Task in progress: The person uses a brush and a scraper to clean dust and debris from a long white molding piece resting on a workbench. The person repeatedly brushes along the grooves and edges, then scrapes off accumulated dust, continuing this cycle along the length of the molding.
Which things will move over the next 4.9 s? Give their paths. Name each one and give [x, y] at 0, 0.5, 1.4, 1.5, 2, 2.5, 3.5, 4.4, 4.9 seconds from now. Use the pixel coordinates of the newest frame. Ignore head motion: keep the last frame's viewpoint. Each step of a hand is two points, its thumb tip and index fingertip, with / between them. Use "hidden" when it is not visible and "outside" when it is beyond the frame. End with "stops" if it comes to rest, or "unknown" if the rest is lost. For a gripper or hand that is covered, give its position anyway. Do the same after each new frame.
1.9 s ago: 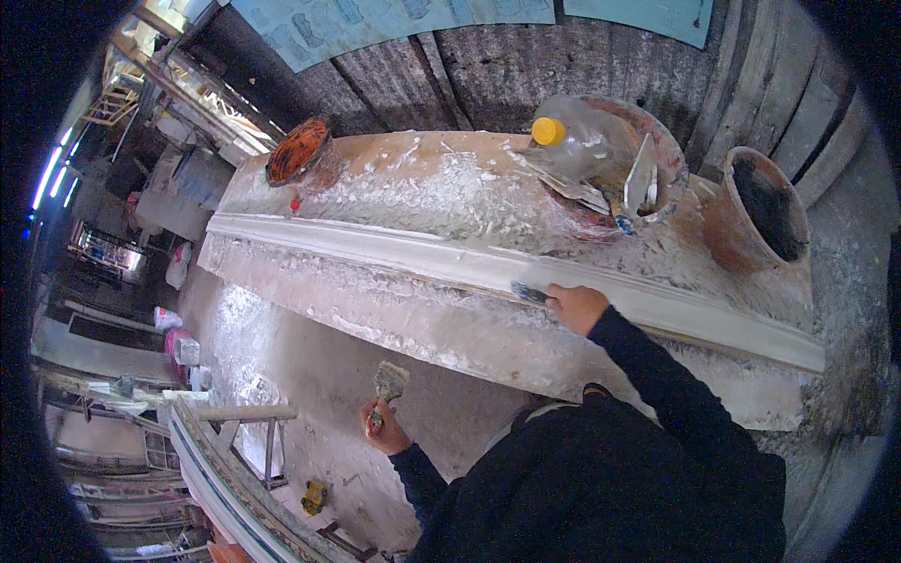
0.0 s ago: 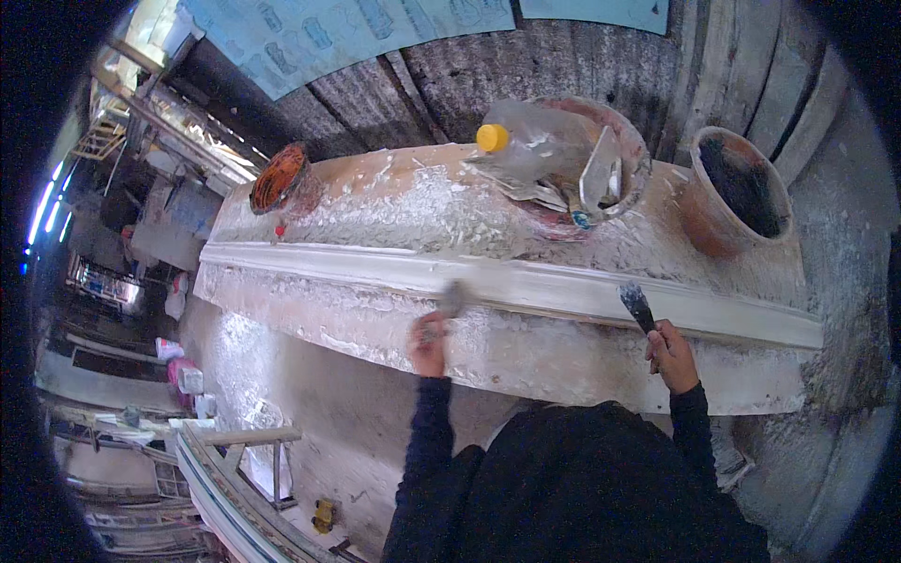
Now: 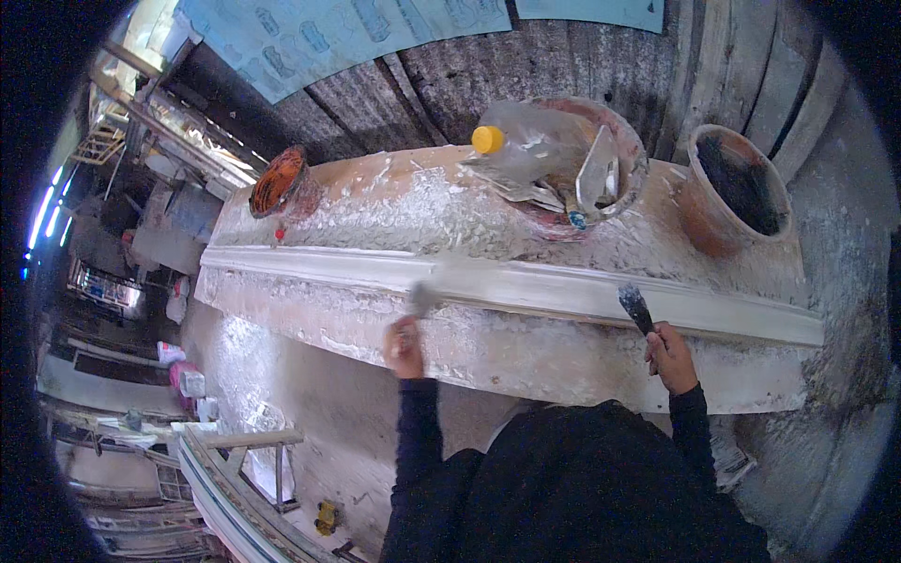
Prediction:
wide dusty paintbrush: [417, 308] [536, 311] [388, 279] [326, 287] [363, 283] [303, 328] [313, 326] [314, 336] [325, 329]
narrow dark metal scraper: [639, 314] [606, 302] [578, 303] [561, 302] [475, 292] [414, 287] [384, 281] [356, 271] [487, 305]
left hand: [418, 328]/[414, 322] [518, 316]/[515, 310] [382, 281]/[380, 278] [330, 286]/[327, 284] [354, 285]/[354, 283] [295, 331]/[296, 330] [302, 335]/[303, 335] [306, 345]/[305, 345] [314, 336]/[314, 336]
right hand: [650, 332]/[648, 335] [625, 324]/[625, 326] [593, 322]/[596, 322] [575, 322]/[579, 322] [488, 305]/[498, 309] [425, 295]/[437, 292] [397, 286]/[410, 286] [367, 278]/[379, 276] [499, 314]/[497, 302]

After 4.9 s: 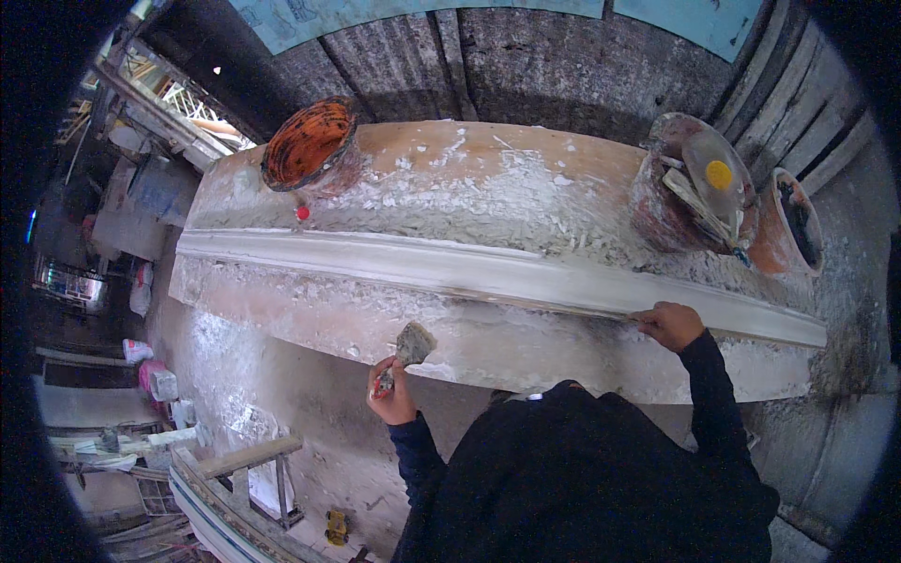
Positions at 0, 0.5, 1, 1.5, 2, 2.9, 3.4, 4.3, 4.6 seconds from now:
wide dusty paintbrush: [408, 352] [404, 364] [413, 358] [409, 363] [393, 389] [543, 307] [381, 299] [453, 317] [400, 343]
narrow dark metal scraper: [624, 321] [483, 302] [492, 297] [428, 292] [487, 296] [594, 287] [593, 300] [603, 312] [562, 301]
left hand: [395, 363]/[392, 362] [393, 377]/[390, 375] [401, 371]/[396, 369] [400, 375]/[395, 373] [385, 403]/[382, 402] [524, 312]/[522, 304] [386, 316]/[377, 307] [432, 331]/[427, 326] [386, 360]/[381, 358]
right hand: [640, 332]/[633, 318] [508, 312]/[495, 301] [521, 306]/[513, 298] [456, 301]/[446, 292] [512, 302]/[502, 294] [607, 308]/[603, 300] [614, 326]/[610, 311] [621, 321]/[628, 319] [581, 311]/[589, 302]

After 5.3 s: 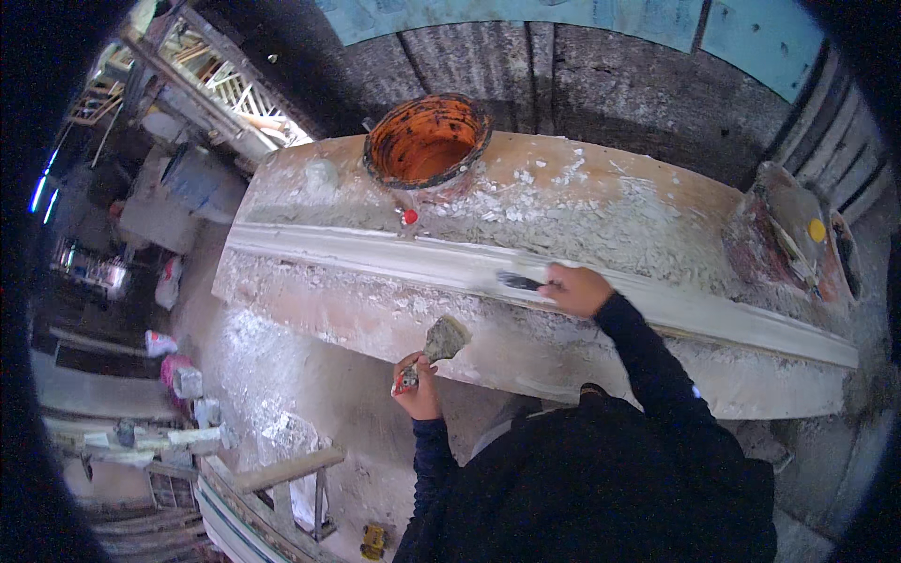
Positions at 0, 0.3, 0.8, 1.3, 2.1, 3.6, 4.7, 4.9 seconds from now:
wide dusty paintbrush: [439, 346] [482, 319] [402, 348] [403, 361] [428, 354] [437, 368] [423, 369] [428, 357]
narrow dark metal scraper: [524, 283] [624, 319] [595, 326] [590, 311] [548, 298] [441, 278] [567, 304] [599, 315]
left hand: [424, 357]/[420, 354] [466, 326]/[464, 322] [384, 359]/[380, 356] [385, 378]/[381, 375] [407, 369]/[404, 366] [421, 380]/[417, 378] [408, 382]/[406, 380] [412, 370]/[409, 367]
right hand: [545, 294]/[557, 286] [639, 330]/[652, 331] [611, 332]/[623, 327] [610, 317]/[624, 317] [559, 305]/[574, 305] [455, 285]/[469, 278] [581, 316]/[577, 297] [620, 326]/[604, 314]

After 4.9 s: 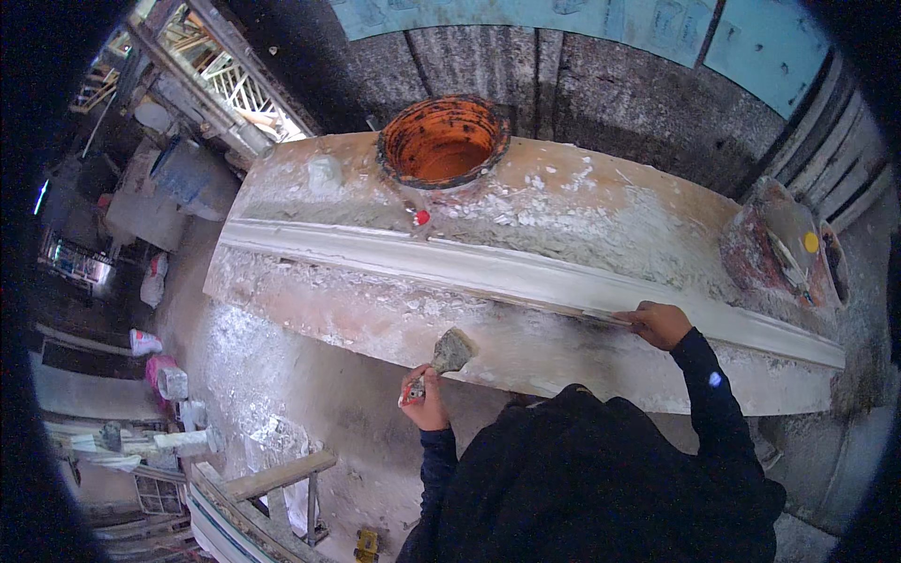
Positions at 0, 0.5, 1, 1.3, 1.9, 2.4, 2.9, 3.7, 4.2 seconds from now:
wide dusty paintbrush: [445, 359] [443, 369] [429, 376] [436, 365] [433, 372] [420, 383] [424, 380] [457, 294] [611, 322]
narrow dark metal scraper: [611, 318] [526, 307] [507, 302] [534, 307] [465, 288] [437, 285] [420, 282] [678, 332] [671, 323]
left hand: [429, 371]/[425, 368] [428, 383]/[423, 381] [413, 390]/[410, 388] [421, 381]/[417, 379] [418, 388]/[415, 388] [406, 400]/[402, 398] [411, 395]/[406, 392] [437, 311]/[431, 305] [584, 316]/[579, 311]
right hand: [631, 329]/[616, 317] [564, 316]/[547, 309] [543, 312]/[526, 304] [560, 315]/[545, 308] [482, 296]/[473, 291] [466, 293]/[454, 289] [444, 290]/[437, 286] [681, 356]/[680, 338] [675, 348]/[676, 327]

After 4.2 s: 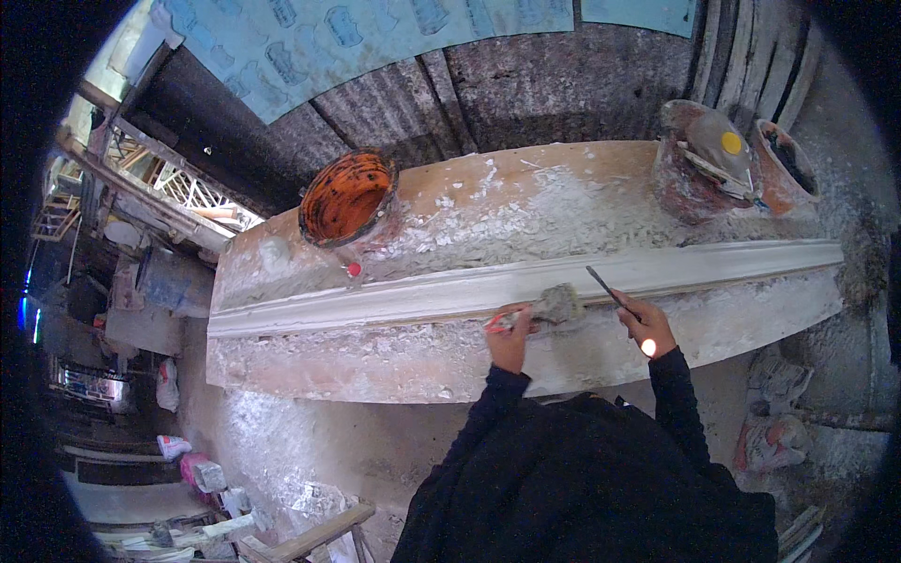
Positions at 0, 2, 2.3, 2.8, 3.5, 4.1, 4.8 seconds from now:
wide dusty paintbrush: [546, 308] [437, 312] [551, 300] [367, 330] [279, 340] [286, 380] [300, 381]
narrow dark metal scraper: [608, 289] [626, 282] [617, 292] [570, 296] [402, 321] [328, 323] [351, 321]
left hand: [515, 312]/[511, 307] [423, 324]/[419, 320] [535, 305]/[530, 301] [358, 341]/[352, 339] [275, 349]/[272, 348] [279, 390]/[278, 389] [294, 392]/[292, 391]
right hand: [620, 312]/[617, 291] [639, 306]/[636, 286] [620, 303]/[615, 283] [587, 317]/[581, 296] [417, 329]/[423, 323] [339, 328]/[346, 322] [363, 327]/[371, 321]

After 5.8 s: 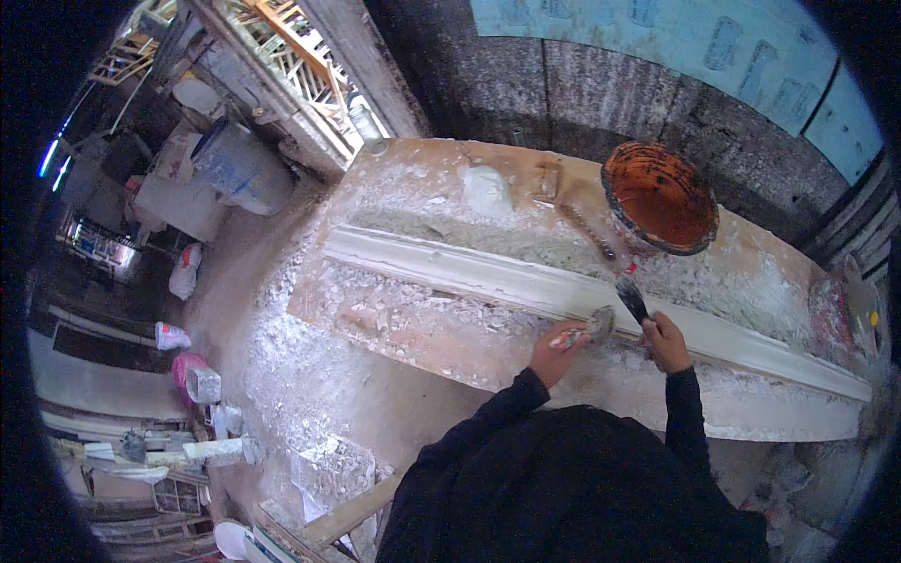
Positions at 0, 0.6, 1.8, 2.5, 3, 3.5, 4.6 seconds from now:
wide dusty paintbrush: [593, 328] [381, 332] [401, 361] [407, 358] [415, 361] [423, 357] [398, 359]
narrow dark metal scraper: [635, 303] [616, 342] [548, 315] [588, 329] [570, 321] [502, 309] [467, 294]
left hand: [583, 338]/[580, 329] [373, 343]/[369, 340] [389, 376]/[385, 374] [394, 373]/[390, 371] [403, 376]/[397, 374] [410, 372]/[406, 371] [386, 370]/[384, 369]
right hand: [645, 321]/[644, 329] [636, 364]/[629, 346] [569, 324]/[560, 315] [614, 333]/[601, 326] [590, 329]/[579, 320] [533, 321]/[523, 308] [488, 306]/[482, 296]

